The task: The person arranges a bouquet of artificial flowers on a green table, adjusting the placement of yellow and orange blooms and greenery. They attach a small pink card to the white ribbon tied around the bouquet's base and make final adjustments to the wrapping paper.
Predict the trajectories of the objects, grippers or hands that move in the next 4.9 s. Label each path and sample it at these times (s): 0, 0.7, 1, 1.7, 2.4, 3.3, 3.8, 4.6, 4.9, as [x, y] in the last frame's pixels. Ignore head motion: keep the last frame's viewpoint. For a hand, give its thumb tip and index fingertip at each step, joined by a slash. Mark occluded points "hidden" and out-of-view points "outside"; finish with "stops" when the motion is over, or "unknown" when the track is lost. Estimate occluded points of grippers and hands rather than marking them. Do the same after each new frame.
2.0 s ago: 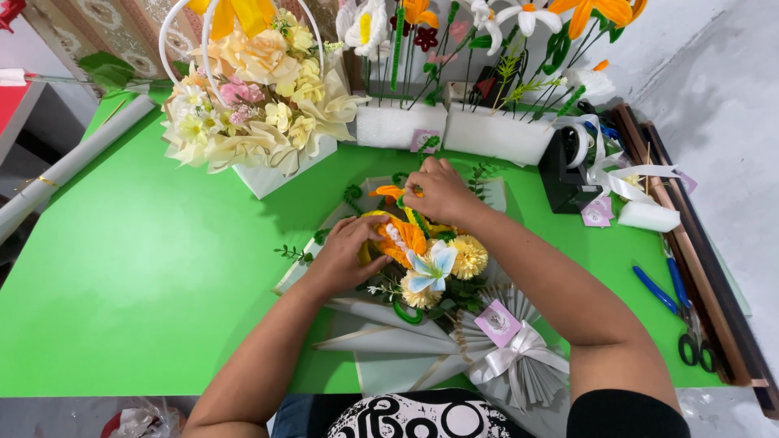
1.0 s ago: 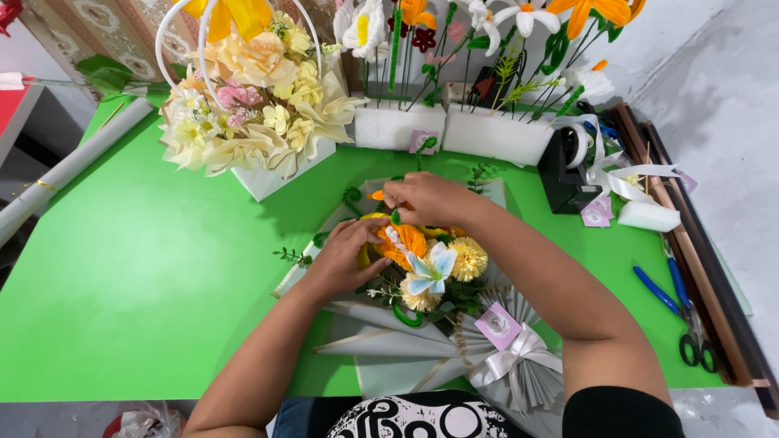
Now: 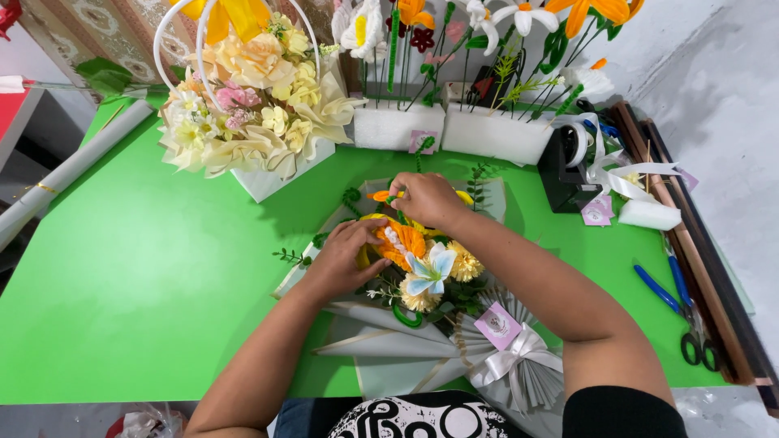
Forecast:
left hand: [389, 261]/[379, 245] [390, 258]/[387, 240] [371, 260]/[370, 245] [356, 325]/[357, 305] [438, 352]/[440, 345] [447, 304]/[452, 302] [448, 300]/[456, 302] [445, 304]/[474, 298] [442, 304]/[474, 298]
right hand: [396, 206]/[395, 198] [456, 218]/[452, 212] [533, 296]/[527, 281] [559, 367]/[558, 324] [496, 369]/[496, 322] [494, 368]/[493, 329] [493, 370]/[495, 336] [539, 378]/[544, 337] [544, 396]/[544, 359]

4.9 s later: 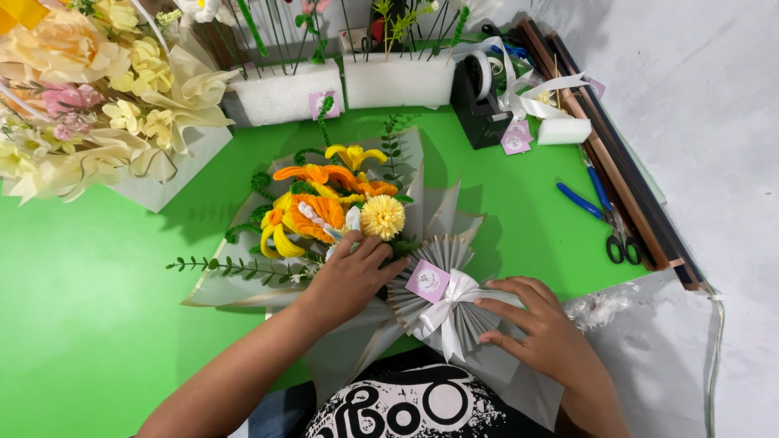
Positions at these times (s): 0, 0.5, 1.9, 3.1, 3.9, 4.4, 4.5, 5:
left hand: [375, 273]/[404, 259] [432, 324]/[416, 311] [429, 314]/[415, 301] [428, 334]/[434, 310] [167, 334]/[145, 320] [223, 342]/[253, 320] [227, 333]/[257, 310] [230, 293]/[250, 278]
right hand: [481, 337]/[476, 303] [444, 335]/[453, 319] [437, 338]/[443, 331] [498, 295]/[493, 266] [527, 239]/[515, 230] [506, 247]/[483, 233] [509, 249]/[485, 234] [506, 256]/[483, 240]

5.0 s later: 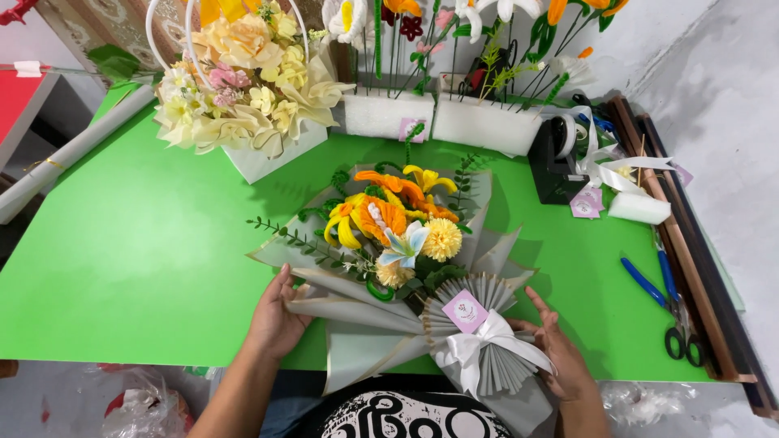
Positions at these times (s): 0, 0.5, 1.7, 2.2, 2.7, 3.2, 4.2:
orange and yellow flower bouquet in grey wrapping: [411, 274] [408, 271] [409, 245] [406, 247] [404, 249] [411, 244] [407, 240]
left hand: [290, 267]/[308, 261] [275, 233]/[325, 250] [268, 174]/[327, 181] [210, 281]/[225, 263] [311, 286]/[342, 277] [319, 280]/[342, 270] [387, 345]/[369, 314]
right hand: [552, 310]/[531, 290] [548, 326]/[520, 302] [499, 326]/[467, 310] [537, 317]/[501, 306] [526, 298]/[481, 280] [567, 291]/[521, 270] [421, 320]/[425, 299]

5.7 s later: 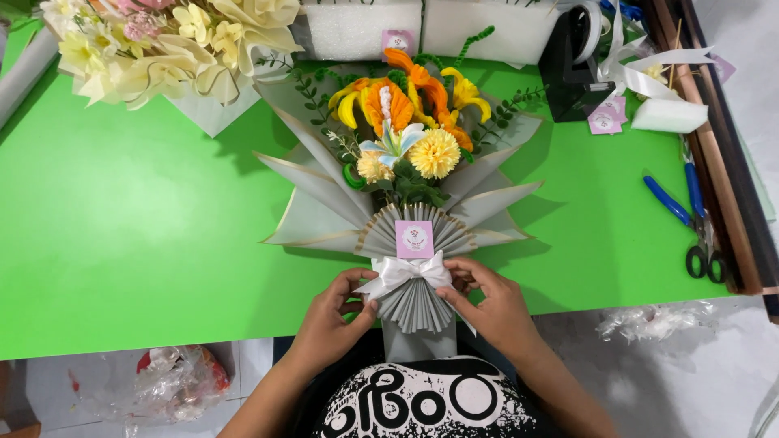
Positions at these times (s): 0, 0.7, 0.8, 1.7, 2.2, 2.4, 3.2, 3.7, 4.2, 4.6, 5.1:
left hand: [375, 303]/[377, 279] [372, 308]/[377, 279] [362, 308]/[377, 276] [399, 276]/[391, 260] [401, 285]/[408, 266] [412, 290]/[415, 268] [417, 292]/[421, 263] [417, 293]/[422, 265] [379, 241]/[394, 221] [378, 204]/[395, 209] [375, 199]/[385, 208]
right hand: [439, 295]/[443, 267] [452, 279]/[451, 253] [446, 272]/[443, 248] [452, 265]/[458, 254] [448, 270]/[447, 259] [445, 251]/[447, 230] [425, 260]/[425, 221] [444, 245]/[438, 206] [425, 227]/[421, 212] [422, 226]/[418, 215] [422, 228]/[419, 219]

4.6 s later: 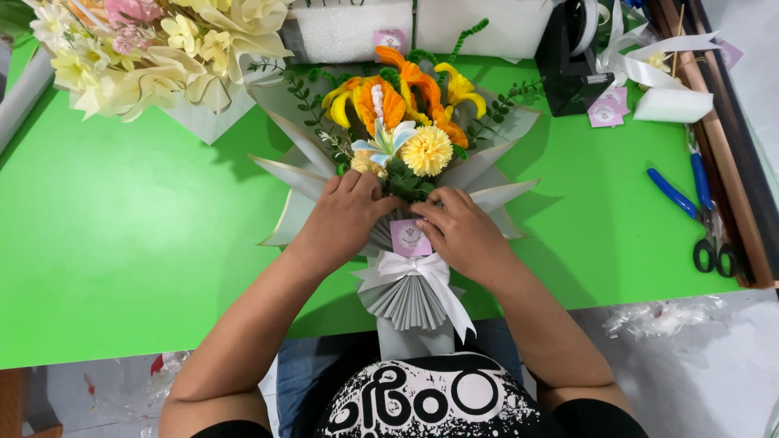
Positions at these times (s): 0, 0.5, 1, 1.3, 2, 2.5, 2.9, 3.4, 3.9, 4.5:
left hand: [374, 202]/[391, 206] [370, 197]/[380, 205] [375, 196]/[379, 206] [378, 197]/[378, 207] [383, 244]/[382, 232] [392, 285]/[389, 251] [381, 282]/[379, 257] [379, 288]/[374, 280] [350, 299]/[368, 286] [333, 295]/[363, 290]
right hand: [419, 222]/[415, 212] [419, 225]/[415, 215] [409, 251]/[419, 219] [409, 247]/[420, 217] [444, 239]/[443, 228] [441, 281]/[441, 250] [430, 276]/[428, 252] [394, 267]/[395, 253] [430, 297]/[435, 268] [461, 282]/[457, 264]

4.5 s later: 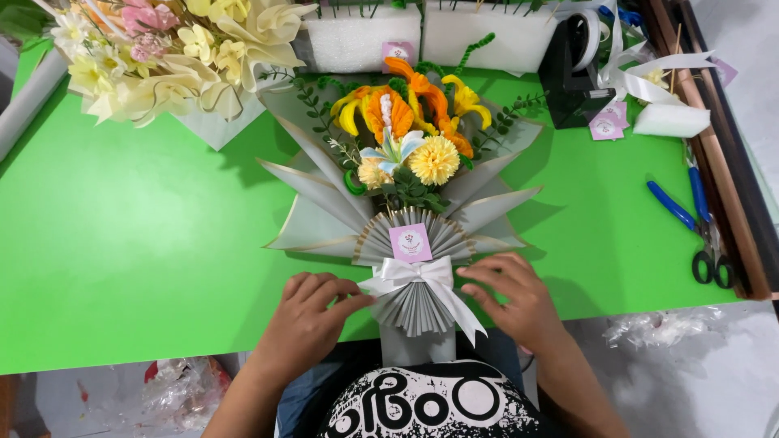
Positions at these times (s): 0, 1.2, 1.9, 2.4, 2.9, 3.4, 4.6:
left hand: [339, 303]/[369, 298] [351, 294]/[376, 283] [400, 315]/[394, 316] [407, 327]/[405, 319] [411, 339]/[412, 321] [412, 345]/[415, 323] [417, 344]/[417, 319]
right hand: [466, 292]/[462, 274] [417, 283]/[408, 268] [419, 279]/[409, 265] [422, 278]/[409, 266] [419, 280]/[410, 268] stops

